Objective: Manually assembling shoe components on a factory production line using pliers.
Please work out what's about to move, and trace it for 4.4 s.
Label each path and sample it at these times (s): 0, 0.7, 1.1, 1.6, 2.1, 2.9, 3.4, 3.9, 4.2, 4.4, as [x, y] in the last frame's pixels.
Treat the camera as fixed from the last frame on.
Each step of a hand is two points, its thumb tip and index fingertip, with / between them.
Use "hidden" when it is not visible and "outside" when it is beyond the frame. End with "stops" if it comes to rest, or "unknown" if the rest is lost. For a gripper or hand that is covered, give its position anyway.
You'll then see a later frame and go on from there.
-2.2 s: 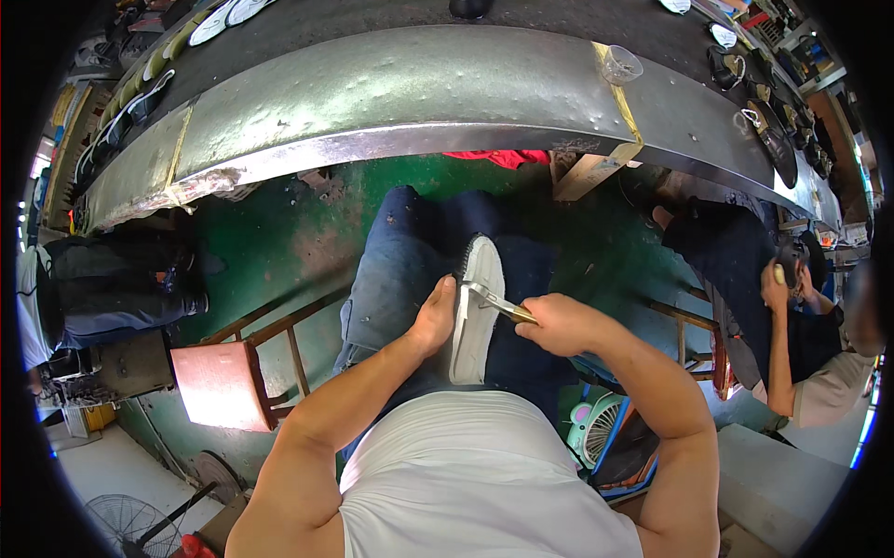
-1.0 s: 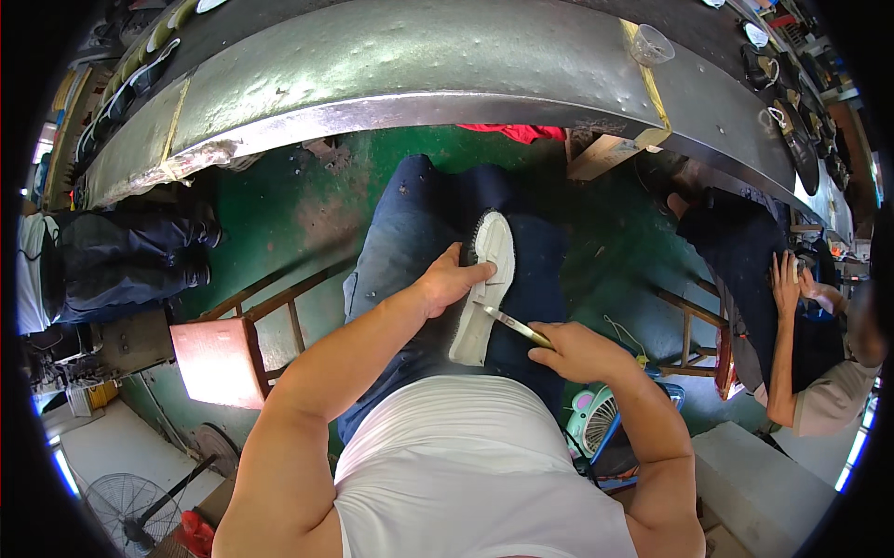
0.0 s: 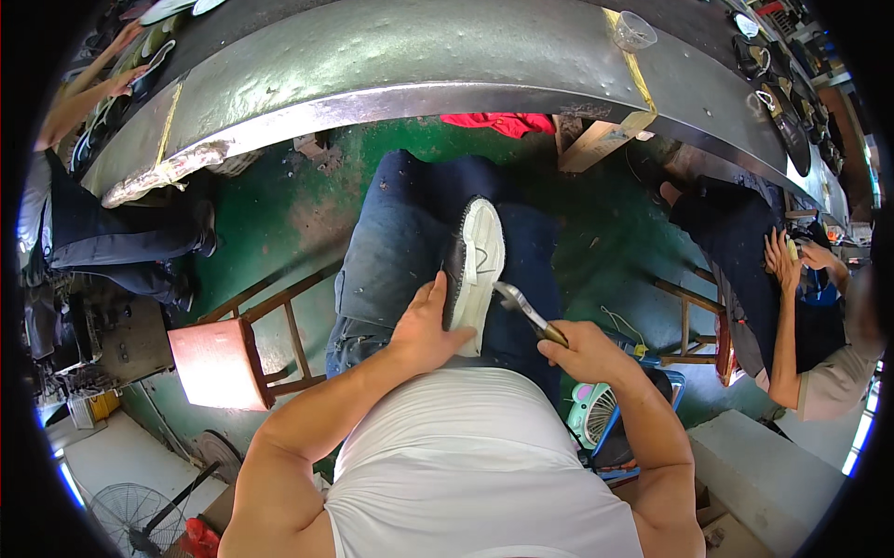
metal lasting pliers: [528, 312] [512, 322] [499, 312] [513, 286] [530, 293] [511, 286] [541, 285] [546, 267] [535, 236] [537, 241]
black shoe with white insole: [475, 276] [491, 283] [482, 275] [500, 276] [497, 275] [487, 279] [457, 75] outside outside outside
left hand: [461, 331]/[428, 270] [465, 325]/[458, 296] [459, 282]/[453, 258] [492, 301]/[470, 244] [483, 292]/[495, 243] [471, 325]/[456, 264] [414, 116]/[410, 67] outside outside outside
right hand: [542, 344]/[550, 347] [539, 353]/[536, 321] [510, 335]/[517, 329] [527, 319]/[531, 308] [528, 318]/[523, 322] [525, 311]/[533, 311] [545, 298]/[535, 310] [552, 277]/[538, 293] [542, 244]/[528, 261] [542, 226]/[527, 243]

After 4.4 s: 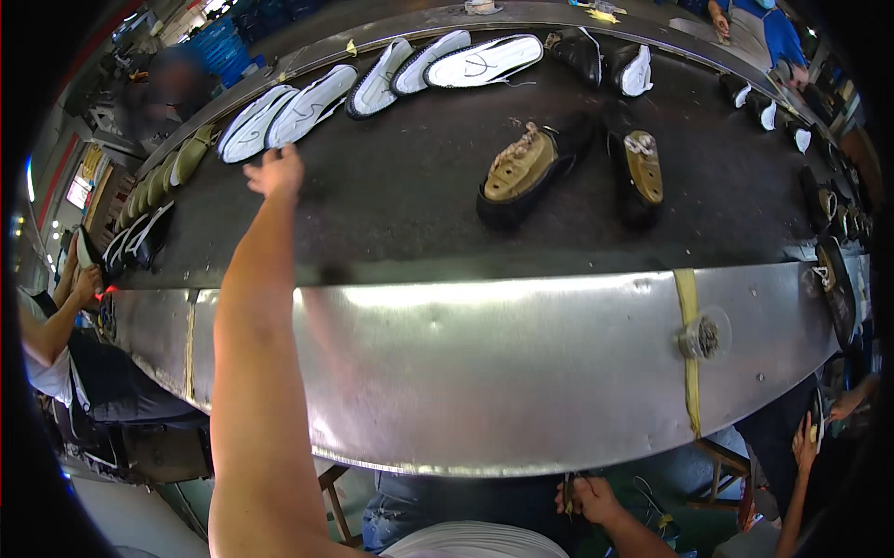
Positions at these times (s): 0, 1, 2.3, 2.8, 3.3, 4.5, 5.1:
metal lasting pliers: [568, 491] [551, 488] [546, 520] outside [477, 540] [526, 492] [504, 550]
black shoe with white insole: [379, 77] [326, 184] outside outside outside [465, 531] [472, 543]
black shoe with white insole: [310, 106] [288, 167] [210, 365] stops
left hand: [287, 143]/[272, 150] [283, 216]/[276, 227] [365, 501]/[347, 455] [433, 543]/[433, 507] [438, 531]/[439, 504] [473, 484]/[478, 456] [455, 548]/[469, 515]
right hand: [575, 479]/[559, 489] [558, 495]/[541, 506] [537, 536]/[535, 531] outside [483, 557]/[489, 545] [510, 513]/[506, 498] outside/[521, 551]

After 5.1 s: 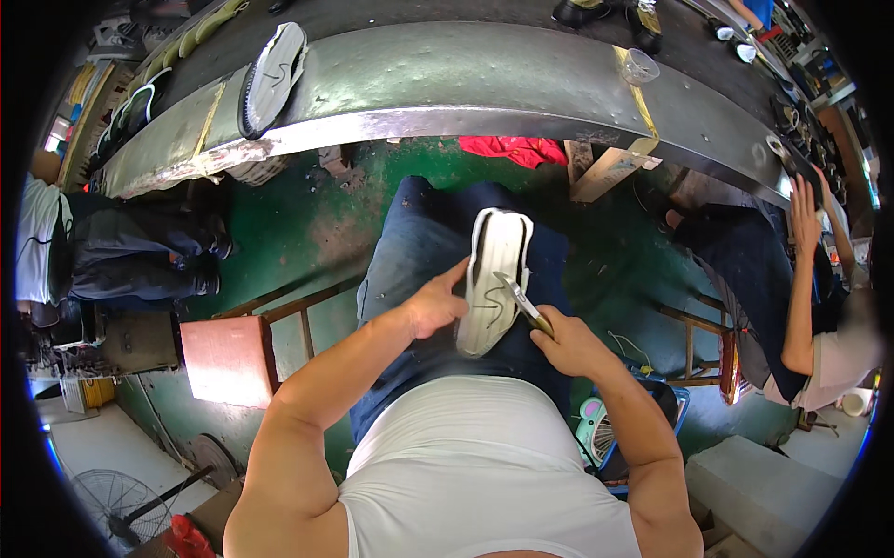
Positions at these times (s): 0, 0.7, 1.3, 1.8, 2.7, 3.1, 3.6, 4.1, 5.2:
metal lasting pliers: [524, 304] [511, 314] [539, 280] [521, 264] [553, 305] [537, 287] [517, 278] [508, 284] [525, 254]
left hand: [471, 308]/[483, 271] [465, 266]/[464, 260] [490, 288]/[499, 256] [478, 311]/[456, 273] [496, 271]/[494, 253] [490, 277]/[482, 278] [469, 246]/[489, 262] [485, 242]/[487, 244] [511, 258]/[500, 249]
right hand: [536, 335]/[540, 312] [526, 340]/[529, 321] [555, 306]/[560, 306] [532, 295]/[538, 301] [555, 335]/[551, 327] [552, 313]/[554, 280] [532, 302]/[544, 301] [507, 306]/[497, 311] [540, 264]/[546, 285]

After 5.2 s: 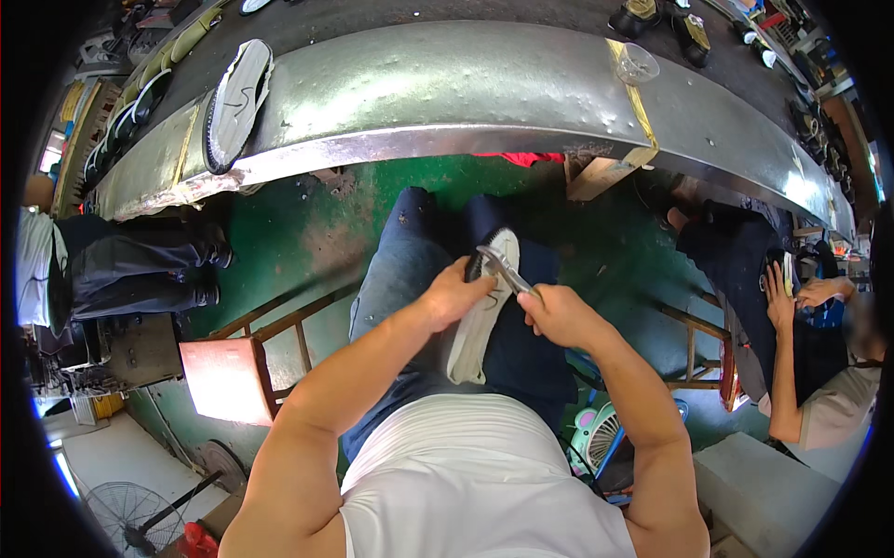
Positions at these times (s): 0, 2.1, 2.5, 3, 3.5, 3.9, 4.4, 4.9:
metal lasting pliers: [510, 276] [532, 331] [526, 317] [530, 316] [527, 320] [501, 331] [464, 304] [474, 281]
black shoe with white insole: [482, 306] [454, 300] [396, 5] outside stops
black shoe with white insole: [237, 106] [237, 106] [237, 106] [237, 106] [281, 194] [430, 307] [438, 311] [431, 307]
left hand: [496, 280]/[487, 267] [445, 330]/[431, 289] outside [318, 3]/outside [242, 125]/[268, 129] [426, 280]/[417, 219] [423, 268]/[425, 234] [408, 253]/[413, 227]
right hand: [526, 288]/[533, 308] [527, 350]/[527, 358] [533, 329]/[519, 343] [536, 328]/[520, 342] [534, 328]/[518, 343] [502, 367]/[503, 349] [473, 328]/[465, 339] [482, 311]/[484, 292]

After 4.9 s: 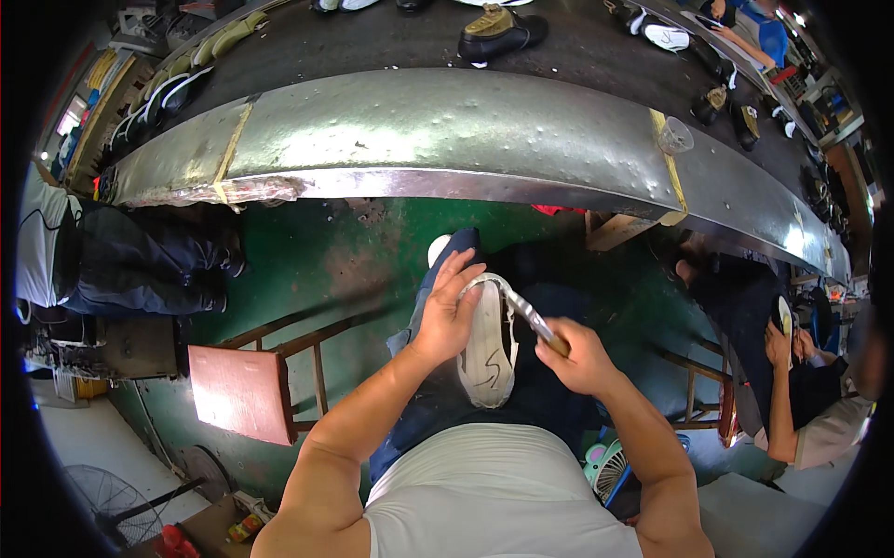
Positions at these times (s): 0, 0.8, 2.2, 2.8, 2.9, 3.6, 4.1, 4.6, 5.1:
metal lasting pliers: [534, 321] [517, 294] [556, 345] [561, 374] [547, 369] [544, 373] [526, 375] [540, 325] [540, 298]
black shoe with white insole: [486, 342] [495, 340] [521, 343] [528, 340] [530, 341] [533, 339] [523, 333] stops
left hand: [476, 290]/[484, 266] [491, 268]/[491, 259] [494, 336]/[506, 335] [516, 361]/[518, 331] [518, 373]/[512, 331] [519, 381]/[505, 325] [481, 319]/[496, 318] [506, 330]/[504, 298] [520, 339]/[528, 306]
right hand: [540, 347]/[541, 331] [517, 296]/[518, 282] [542, 363]/[548, 347] [574, 399]/[576, 375] [573, 391]/[571, 365] [552, 396]/[552, 385] [526, 396]/[534, 384] [554, 355]/[560, 341] [550, 319]/[562, 320]

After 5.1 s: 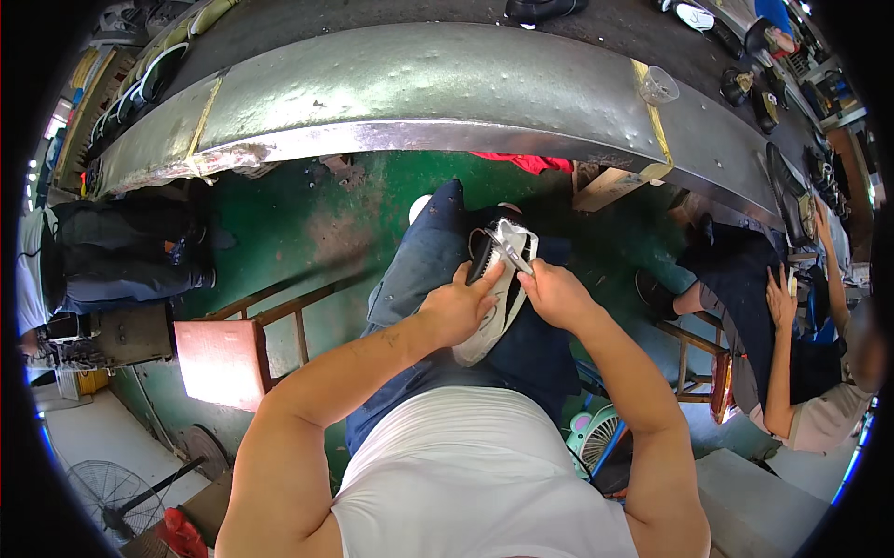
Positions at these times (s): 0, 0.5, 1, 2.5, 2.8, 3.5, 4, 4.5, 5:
metal lasting pliers: [511, 255] [511, 301] [561, 317] [530, 321] [557, 313] [537, 270] [517, 335] [519, 351] [525, 376]
black shoe with white insole: [496, 292] [496, 295] [496, 266] [495, 305] stops
left hand: [489, 298]/[499, 264] [479, 328]/[459, 274] [513, 234]/[483, 182] [508, 274]/[501, 260] [517, 277]/[507, 263] [516, 283]/[501, 267] [516, 281]/[506, 270] [510, 303]/[494, 273] [486, 319]/[470, 271]
right hand: [521, 277]/[536, 279] [516, 323]/[524, 327] [549, 342]/[547, 327] [539, 343]/[518, 343] [574, 341]/[561, 335] [546, 290]/[559, 299] [536, 358]/[537, 329] [537, 374]/[544, 368] [547, 393]/[555, 389]

